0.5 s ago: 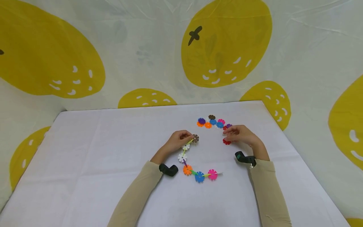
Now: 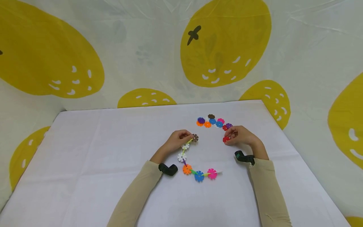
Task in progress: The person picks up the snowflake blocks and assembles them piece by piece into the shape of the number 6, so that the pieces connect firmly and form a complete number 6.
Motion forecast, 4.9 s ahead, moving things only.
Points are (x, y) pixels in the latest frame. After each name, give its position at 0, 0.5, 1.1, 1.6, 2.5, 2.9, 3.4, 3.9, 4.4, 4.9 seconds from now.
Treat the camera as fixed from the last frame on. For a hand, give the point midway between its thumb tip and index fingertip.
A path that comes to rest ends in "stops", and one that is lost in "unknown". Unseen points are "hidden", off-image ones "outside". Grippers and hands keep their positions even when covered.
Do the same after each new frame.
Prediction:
red snowflake block: (226, 139) (222, 139) (211, 139) (203, 139) (199, 138) (199, 139) (197, 134) (191, 128) (196, 135) (196, 135)
left hand: (197, 138) (197, 139) (197, 139) (197, 139) (196, 139) (196, 140) (195, 136) (190, 131) (194, 135) (194, 135)
right hand: (230, 140) (227, 138) (216, 139) (209, 139) (205, 140) (204, 141) (207, 136) (221, 130) (232, 126) (232, 128)

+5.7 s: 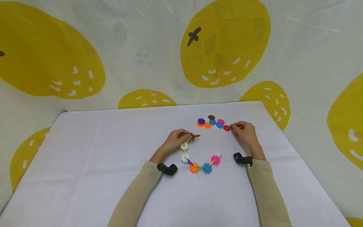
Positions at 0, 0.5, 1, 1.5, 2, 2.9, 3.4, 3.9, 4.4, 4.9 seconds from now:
multicolored snowflake block chain: (190, 163) (190, 163) (191, 164) (190, 163) (190, 165) (193, 172) stops
red snowflake block: (197, 136) (197, 136) (197, 137) (198, 137) (197, 140) (192, 140) (191, 142) stops
purple snowflake block: (233, 128) (223, 130) (210, 135) (204, 137) (202, 140) (197, 140) stops
right hand: (237, 125) (228, 127) (215, 132) (209, 136) (207, 137) (203, 137) (215, 130) (230, 125) (231, 128) (231, 129)

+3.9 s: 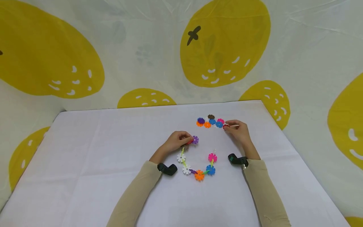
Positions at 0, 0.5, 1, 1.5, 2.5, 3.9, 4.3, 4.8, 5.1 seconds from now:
multicolored snowflake block chain: (193, 172) (193, 171) (193, 172) (193, 171) (193, 171) (194, 172) (194, 172) (200, 167) (208, 166)
purple snowflake block: (195, 140) (195, 140) (195, 140) (195, 140) (193, 138) (191, 138) (190, 140) (190, 143) (188, 146)
red snowflake block: (226, 127) (226, 128) (227, 129) (222, 130) (200, 139) (197, 137) (195, 138) (196, 140) (194, 143)
right hand: (229, 125) (230, 127) (230, 129) (227, 129) (206, 140) (212, 142) (217, 151) (212, 140) (210, 136)

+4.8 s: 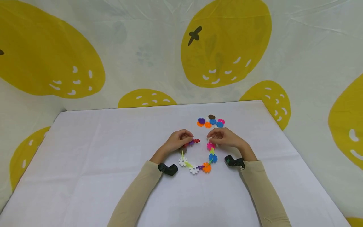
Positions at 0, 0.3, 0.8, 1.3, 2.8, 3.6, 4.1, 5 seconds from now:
multicolored snowflake block chain: (201, 167) (209, 167) (215, 166) (210, 167) (208, 169) (206, 168) (204, 168) (202, 168)
red snowflake block: (186, 146) (187, 149) (188, 154) (187, 154) (182, 153) stops
purple snowflake block: (191, 143) (189, 146) (188, 148) (188, 150) (184, 149) stops
right hand: (213, 140) (211, 136) (211, 144) (204, 145) (204, 143) (205, 139) stops

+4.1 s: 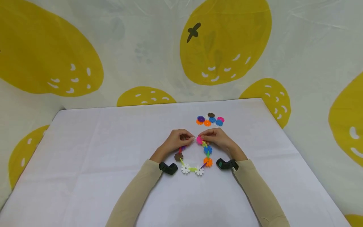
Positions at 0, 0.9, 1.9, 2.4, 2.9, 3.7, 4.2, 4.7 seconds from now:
left hand: (197, 140) (197, 140) (187, 144) (188, 139) stops
right hand: (204, 137) (202, 138) (207, 136) (211, 132) (211, 123) stops

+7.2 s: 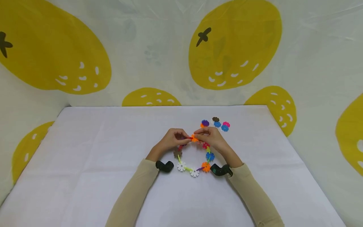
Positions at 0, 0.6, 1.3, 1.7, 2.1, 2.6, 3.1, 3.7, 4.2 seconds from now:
orange snowflake block: (195, 137) (194, 136) (193, 137) (193, 139) (193, 141) (194, 142) (191, 143) stops
right hand: (199, 135) (204, 141) (205, 140) (205, 140) (206, 143) (205, 144) (202, 144) stops

